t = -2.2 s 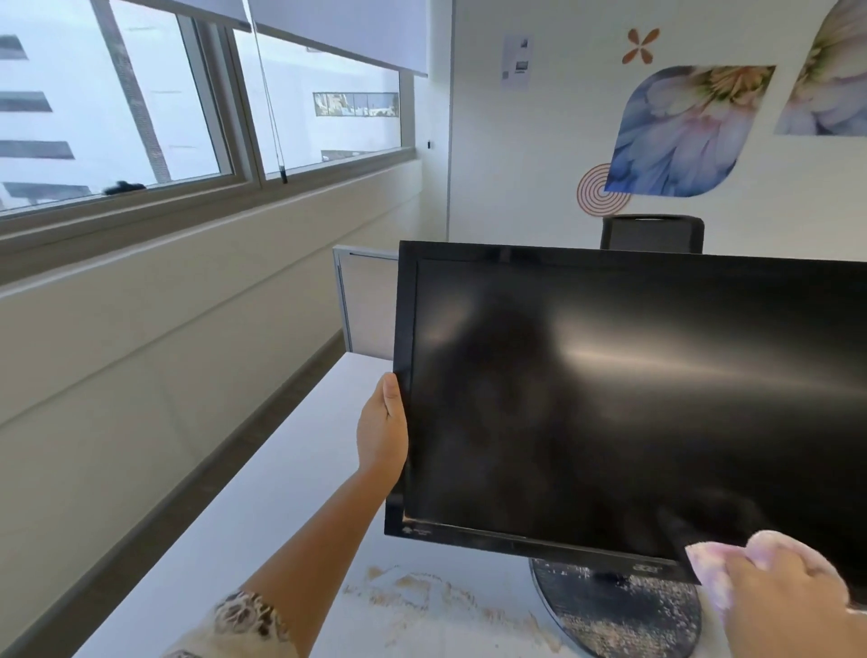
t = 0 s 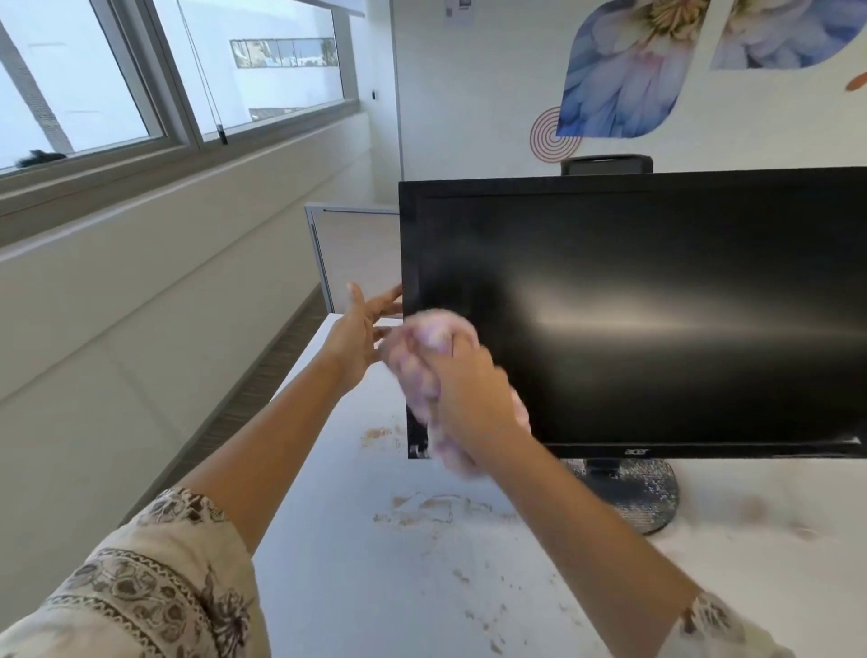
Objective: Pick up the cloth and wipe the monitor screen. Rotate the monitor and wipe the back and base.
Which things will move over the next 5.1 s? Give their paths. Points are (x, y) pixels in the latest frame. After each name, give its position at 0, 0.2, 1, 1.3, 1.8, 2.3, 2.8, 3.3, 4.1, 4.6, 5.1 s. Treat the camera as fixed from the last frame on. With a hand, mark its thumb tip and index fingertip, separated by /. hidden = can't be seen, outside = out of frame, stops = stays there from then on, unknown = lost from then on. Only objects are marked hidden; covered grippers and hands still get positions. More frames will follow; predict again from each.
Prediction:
pink and purple striped cloth: (436, 380) (457, 484) (488, 457) (596, 481) (604, 414) (612, 354) (429, 233) (717, 183) outside outside hidden
black Acer monitor: (643, 315) (647, 318) (648, 321) (635, 325) (606, 333) (617, 338) (643, 335) (619, 339) (616, 334) (600, 332) hidden
left hand: (363, 281)/(410, 291) (403, 300)/(415, 292) (404, 303)/(405, 291) (400, 304)/(400, 292) (394, 303)/(392, 297) (395, 307)/(400, 306) (400, 305)/(414, 306) (397, 306)/(413, 306) (383, 301)/(383, 300) (431, 232)/(420, 209) unknown
right hand: (414, 447)/(414, 390) (449, 443)/(435, 416) (459, 437)/(464, 411) (582, 460)/(556, 428) unknown

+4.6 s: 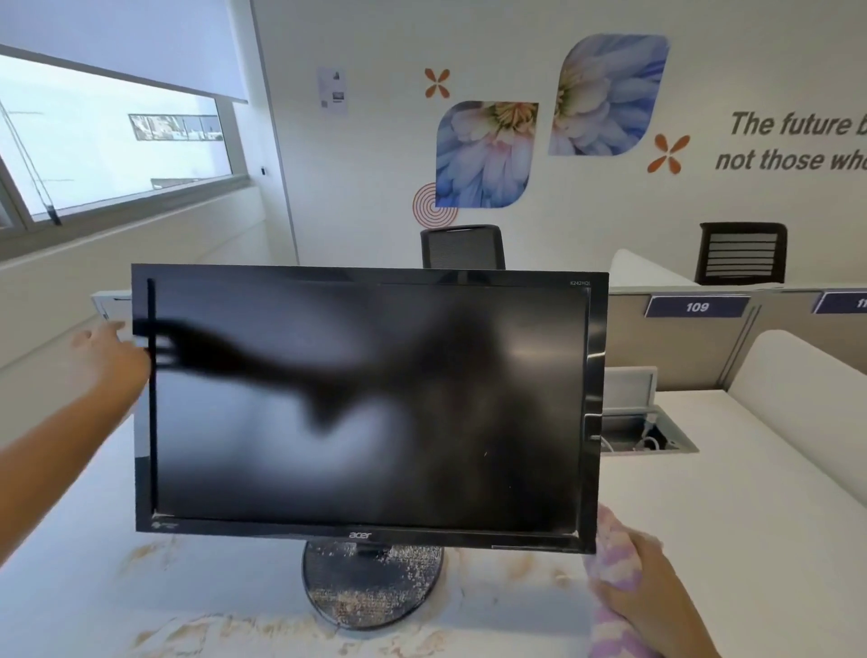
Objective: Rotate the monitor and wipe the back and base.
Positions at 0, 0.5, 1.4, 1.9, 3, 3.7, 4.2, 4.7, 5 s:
pink and purple striped cloth: (616, 577) hidden hidden hidden outside (443, 391) (469, 325) (518, 328) outside
black Acer monitor: (366, 407) hidden hidden hidden outside (405, 621) (452, 537) (397, 505) (412, 501)

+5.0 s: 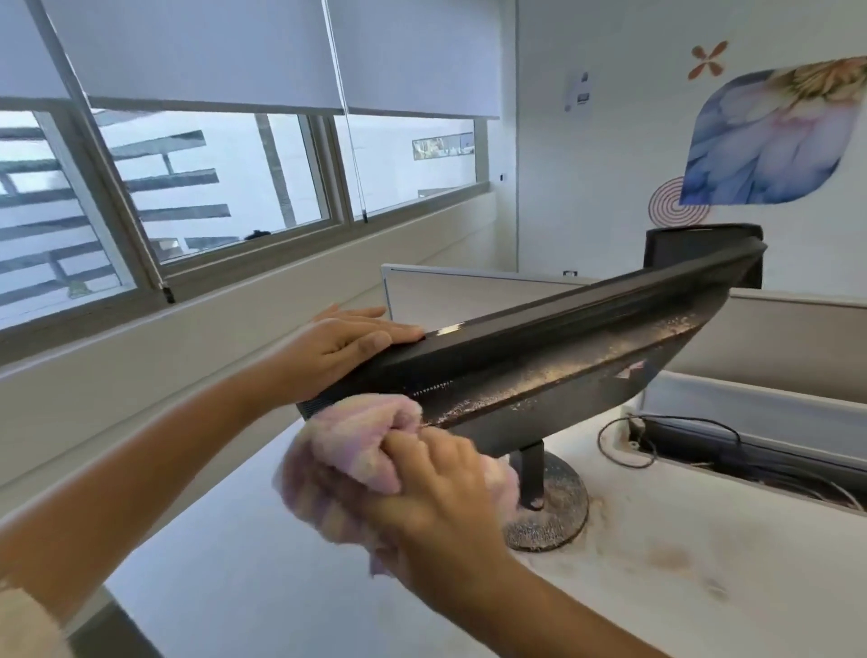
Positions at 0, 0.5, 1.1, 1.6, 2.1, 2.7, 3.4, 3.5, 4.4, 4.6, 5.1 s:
pink and purple striped cloth: (368, 468) (501, 403) (756, 366) (593, 395) (563, 418) (634, 401) (713, 360) (713, 359) (566, 471) (534, 485) (617, 460)
black Acer monitor: (535, 366) (530, 378) (532, 388) (538, 383) (533, 376) (540, 373) (548, 356) (546, 357) (560, 351) (558, 348) (548, 363)
left hand: (398, 338)/(427, 321) (395, 355)/(424, 325) (396, 378)/(422, 329) (455, 353)/(448, 331) (459, 326)/(445, 335) (469, 354)/(491, 309) (464, 355)/(489, 295) (458, 358)/(479, 301) (458, 363)/(477, 305) (464, 360)/(484, 298) (461, 334)/(483, 315)
right hand: (356, 503)/(334, 447) (493, 425)/(486, 376) (741, 322)/(762, 312) (520, 383)/(553, 365) (536, 369)/(564, 335) (607, 369)/(610, 336) (742, 291)/(739, 305) (743, 284)/(727, 305) (595, 416)/(575, 425) (565, 438)/(550, 451) (621, 404)/(635, 389)

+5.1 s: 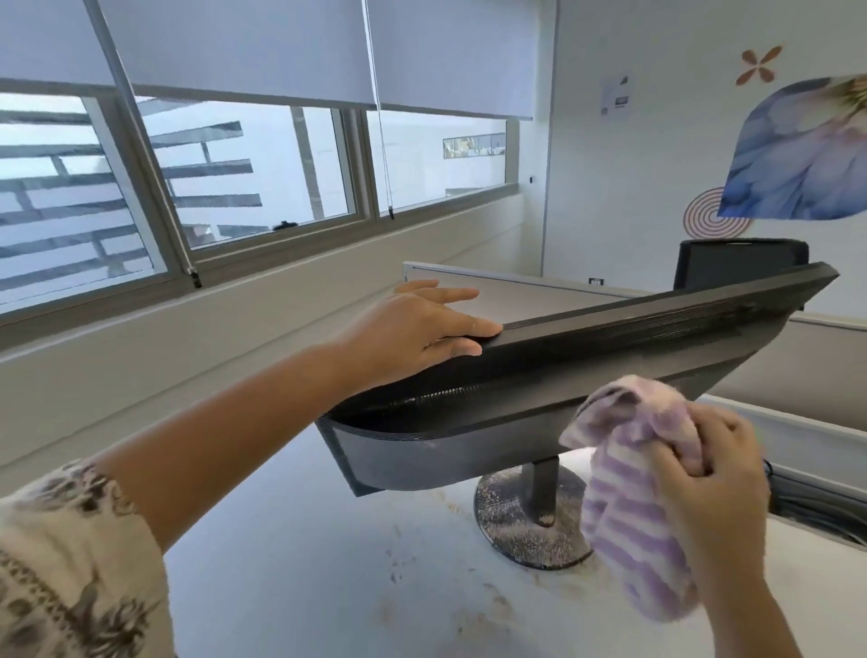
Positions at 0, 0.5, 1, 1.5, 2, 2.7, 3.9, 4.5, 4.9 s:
pink and purple striped cloth: (637, 488) (439, 447) (370, 473) (390, 494) (521, 468) (607, 435) (757, 337) (712, 411) (632, 483)
black Acer monitor: (569, 380) (551, 385) (567, 392) (557, 398) (559, 387) (559, 383) (545, 377) (565, 369) (569, 367)
left hand: (477, 342)/(502, 323) (440, 354)/(471, 326) (439, 376)/(473, 313) (443, 374)/(474, 317) (439, 371)/(470, 320) (443, 371)/(470, 313) (442, 372)/(481, 328) stops
right hand: (645, 428)/(662, 414) (398, 459)/(410, 415) (328, 476)/(324, 452) (380, 489)/(372, 479) (552, 439)/(591, 433) (652, 400)/(673, 388) (784, 265)/(844, 242) (733, 369)/(736, 369) (641, 442)/(638, 441)

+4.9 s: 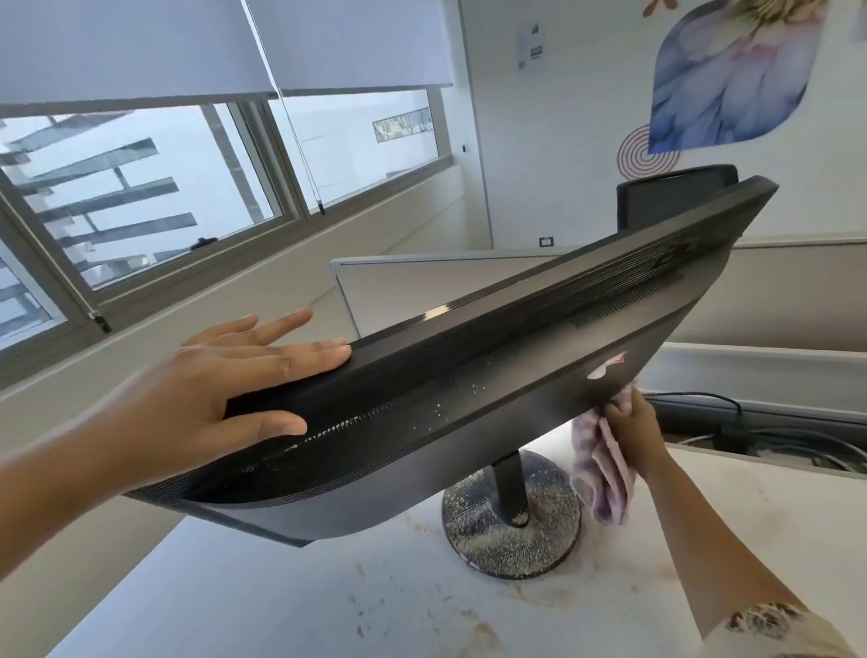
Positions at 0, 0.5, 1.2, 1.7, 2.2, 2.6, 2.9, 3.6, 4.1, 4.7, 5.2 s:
pink and purple striped cloth: (603, 459) (511, 522) (313, 610) (188, 619) outside (467, 596) (467, 580) (500, 614) (631, 620) (584, 613) (636, 597)
black Acer monitor: (481, 373) (453, 404) (394, 432) (398, 434) (400, 439) (391, 434) (380, 433) (384, 435) (392, 441) (405, 434) (401, 431)
left hand: (307, 419)/(352, 340) (302, 428)/(342, 339) (308, 415)/(350, 342) (313, 418)/(352, 348) (299, 427)/(343, 353) (298, 423)/(339, 347) (302, 421)/(336, 344) (293, 421)/(327, 344) (302, 424)/(335, 347) (298, 421)/(334, 345) (299, 406)/(338, 336)
right hand: (605, 412)/(602, 411) (522, 455)/(524, 461) (350, 547)/(354, 527) (181, 602)/(197, 563) (358, 588)/(365, 556) (434, 529)/(440, 513) (425, 538)/(431, 514) (469, 583)/(461, 551) (583, 568)/(556, 522) (541, 573)/(511, 543) (591, 527)/(566, 503)

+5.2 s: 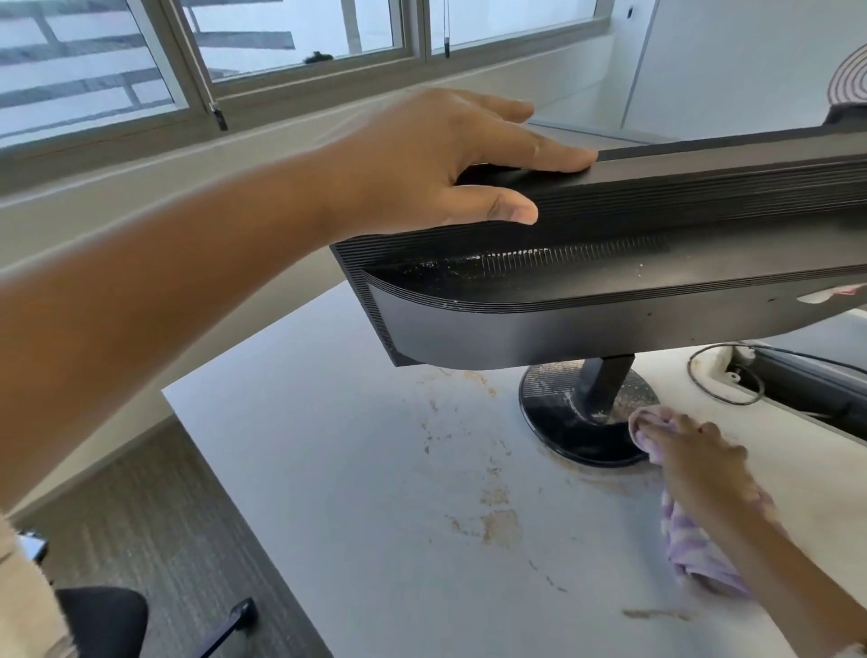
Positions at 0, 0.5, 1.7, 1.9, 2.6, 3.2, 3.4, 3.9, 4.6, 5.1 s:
pink and purple striped cloth: (694, 516) (659, 474) (581, 486) (618, 504) (637, 519) (677, 471) (671, 459) (715, 453) (611, 526) (536, 455)
black Acer monitor: (634, 255) (639, 244) (672, 233) (668, 229) (657, 236) (662, 236) (650, 236) (645, 246) (641, 247) (632, 245)
right hand: (672, 445)/(651, 418) (642, 414)/(637, 397) (581, 455)/(580, 415) (601, 457)/(586, 411) (616, 470)/(611, 423) (626, 407)/(612, 395) (636, 397)/(630, 388) (673, 390)/(665, 378) (582, 454)/(579, 414) (536, 404)/(530, 381)

